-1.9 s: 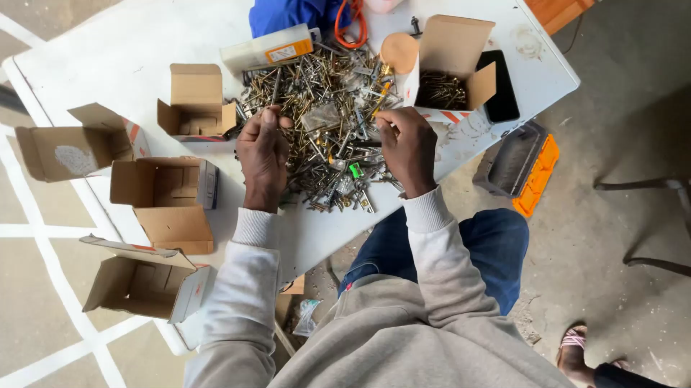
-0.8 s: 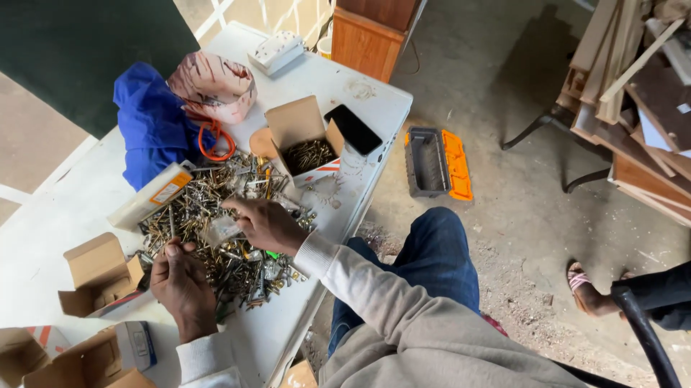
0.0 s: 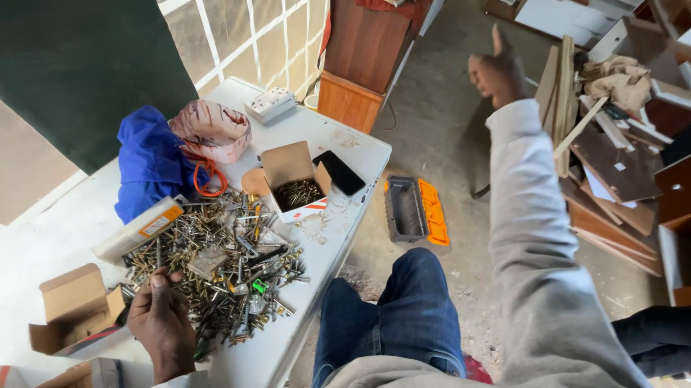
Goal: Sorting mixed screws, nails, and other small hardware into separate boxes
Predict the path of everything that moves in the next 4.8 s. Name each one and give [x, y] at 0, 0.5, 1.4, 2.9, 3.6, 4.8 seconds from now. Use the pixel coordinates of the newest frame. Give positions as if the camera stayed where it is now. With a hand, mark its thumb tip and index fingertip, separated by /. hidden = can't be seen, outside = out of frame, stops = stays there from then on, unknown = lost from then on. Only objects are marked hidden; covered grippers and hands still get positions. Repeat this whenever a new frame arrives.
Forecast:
bunch of brass screws: [159, 276] [178, 274] [172, 272] hidden hidden [196, 283]
single long screw: [306, 171] [357, 131] [251, 239] hidden [266, 235] [201, 278]
left hand: [157, 278]/[168, 290] [181, 277]/[185, 269] [174, 273]/[181, 265] [160, 283]/[175, 271] [191, 286]/[206, 278] [196, 289]/[203, 268]
right hand: [474, 69]/[499, 25] [363, 142]/[361, 131] [258, 243]/[256, 237] [620, 112]/[686, 104] [278, 252]/[271, 236] [214, 293]/[207, 279]

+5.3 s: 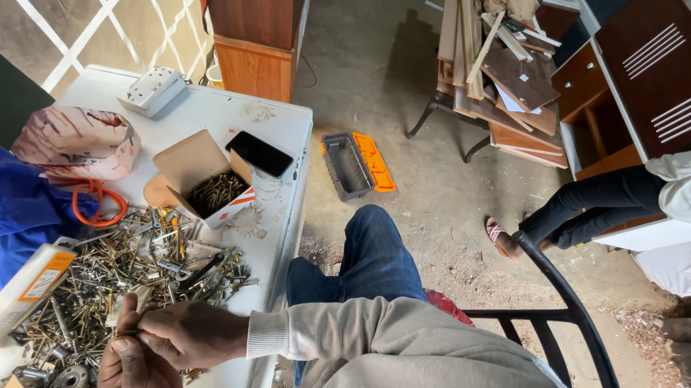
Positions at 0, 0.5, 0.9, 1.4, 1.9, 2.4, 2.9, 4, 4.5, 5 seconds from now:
bunch of brass screws: [117, 334] [77, 356] [39, 377] [56, 387] [23, 382] [21, 378] [33, 372] [38, 371] [60, 354] [64, 352]
few brass screws: hidden hidden hidden hidden hidden [113, 286] [130, 284] [125, 300] [97, 323] [92, 331]
left hand: [120, 342]/[132, 311] [121, 334]/[136, 325] [49, 365]/[60, 350] [85, 345]/[76, 342] [25, 378]/[49, 357] [22, 377]/[47, 355] [33, 369]/[52, 348] [37, 365]/[60, 346] [63, 345]/[80, 331] [68, 344]/[86, 328]
right hand: [145, 340]/[140, 335] [145, 342]/[148, 335] [177, 287]/[177, 290] [168, 295]/[172, 300] [129, 271]/[129, 262] [114, 286]/[101, 277] [132, 281]/[120, 263] [118, 292]/[120, 278] [103, 325]/[89, 307] [99, 331]/[87, 319]

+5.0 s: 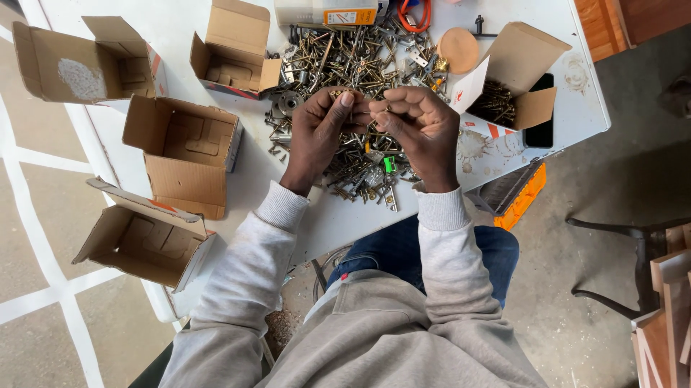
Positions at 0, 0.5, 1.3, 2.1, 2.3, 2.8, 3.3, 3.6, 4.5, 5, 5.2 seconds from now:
bunch of brass screws: [338, 95] [328, 91] [314, 80] [316, 86] [321, 85] [354, 98] [354, 99] [332, 90] [323, 86] [361, 103] [362, 111]
single brass screw: hidden hidden [396, 122] [400, 126] [411, 126] [369, 111] hidden hidden hidden hidden hidden
single brass screw: hidden hidden hidden hidden hidden hidden hidden hidden [388, 132] [387, 126] [376, 120]
left hand: [350, 94]/[361, 96] [334, 91]/[345, 100] [316, 79]/[333, 82] [323, 82]/[338, 90] [325, 85]/[342, 86] [364, 98]/[377, 99] [360, 100]/[374, 106] [333, 88]/[345, 98] [323, 88]/[340, 99] [371, 106]/[383, 106] [382, 116]/[390, 110]
right hand: [377, 114]/[383, 96] [338, 96]/[339, 86] [407, 131]/[411, 127] [408, 133]/[410, 137] [418, 129]/[416, 130] [371, 121]/[367, 119] [384, 130]/[382, 131] [537, 160]/[523, 169] [389, 139]/[392, 131] [392, 132]/[392, 129] [375, 130]/[376, 124]

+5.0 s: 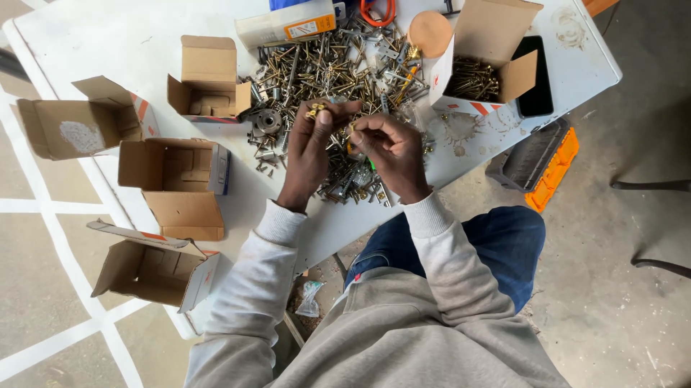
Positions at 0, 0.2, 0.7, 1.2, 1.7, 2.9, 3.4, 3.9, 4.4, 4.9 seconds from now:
bunch of brass screws: [315, 111] [320, 117] [340, 121] [332, 127] [340, 135] [348, 134] [345, 134] [338, 129] [343, 133] [334, 133]
left hand: [324, 112]/[338, 109] [340, 119]/[348, 112] [344, 126]/[362, 120] [337, 130]/[353, 126] [348, 137]/[354, 101] [346, 140]/[361, 132] [344, 142]/[357, 136] [339, 139]/[352, 126] [344, 141]/[359, 135] [342, 132]/[367, 124]
right hand: [354, 132]/[356, 129] [341, 133]/[341, 126] [349, 137]/[353, 127] [347, 144]/[341, 129] [347, 159]/[345, 138] [352, 158]/[353, 166] [354, 160]/[346, 154] [355, 157]/[352, 155] [357, 156]/[345, 130] [348, 151]/[344, 162]

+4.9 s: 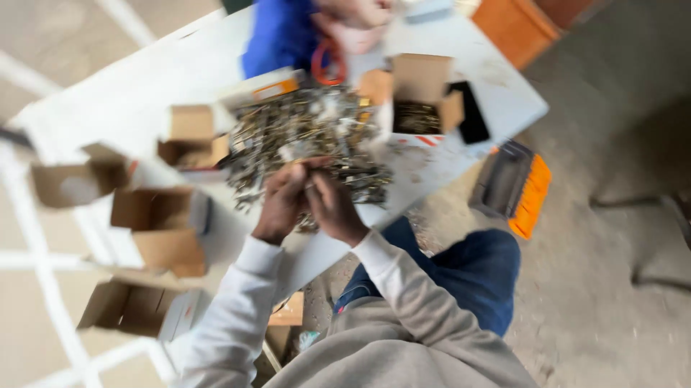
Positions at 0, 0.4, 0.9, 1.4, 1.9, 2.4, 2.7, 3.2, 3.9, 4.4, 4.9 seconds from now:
bunch of brass screws: [294, 168] [249, 154] [233, 151] [246, 152] [251, 153] [255, 153] [252, 163] [264, 172] [250, 164] [257, 177] [258, 178]
small clump of long brass screws: hidden hidden [301, 120] [308, 141] [306, 141] [328, 131] [322, 141] [290, 155] [299, 158] [295, 168] [293, 169]
left hand: [300, 166]/[323, 158] [251, 150]/[270, 153] [234, 147]/[254, 149] [246, 146]/[266, 151] [253, 147]/[272, 152] [263, 151]/[277, 156] [291, 157]/[272, 144] [290, 157]/[286, 146] [255, 150]/[271, 174] [300, 169]/[294, 155] [303, 173]/[293, 158]
right hand: [307, 182]/[305, 192] [307, 143]/[314, 159] [302, 129]/[297, 118] [298, 144]/[297, 142] [301, 143]/[295, 137] [330, 131]/[326, 123] [328, 134]/[321, 127] [299, 161]/[296, 155] [294, 166]/[301, 152] [292, 167]/[294, 162] [294, 165]/[292, 161]

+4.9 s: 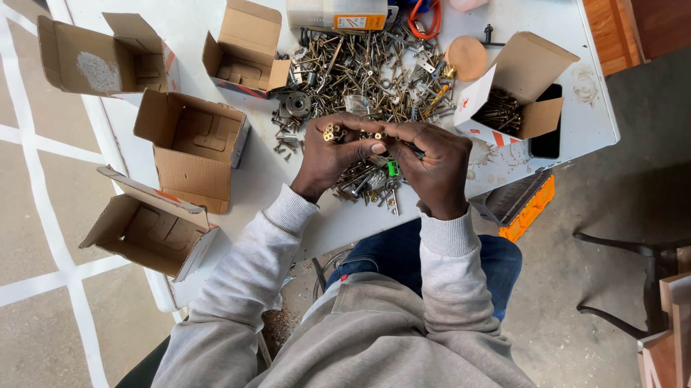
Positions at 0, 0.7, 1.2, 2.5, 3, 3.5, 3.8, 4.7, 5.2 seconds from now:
bunch of brass screws: [333, 133] [346, 125] [355, 126] [351, 127] [332, 122] [314, 111] [268, 91] [273, 93] [302, 97]
small clump of long brass screws: [379, 137] [382, 140] [381, 146] [378, 142] [363, 120] hidden hidden hidden hidden
pinch of brass screws: hidden hidden hidden hidden hidden hidden hidden [347, 64] [381, 84]
left hand: [389, 144]/[379, 122] [373, 123]/[386, 122] [375, 121]/[385, 125] [375, 119]/[382, 127] [347, 101]/[379, 95] [329, 95]/[354, 98] [268, 68]/[307, 105] [271, 66]/[299, 107] [316, 74]/[336, 103]
right hand: [383, 133]/[385, 128] [377, 134]/[395, 124] [377, 134]/[391, 132] [375, 140]/[378, 137] [365, 128]/[365, 125] [332, 113]/[325, 120] [361, 63]/[353, 50] [351, 66]/[346, 62] [381, 92]/[379, 80]

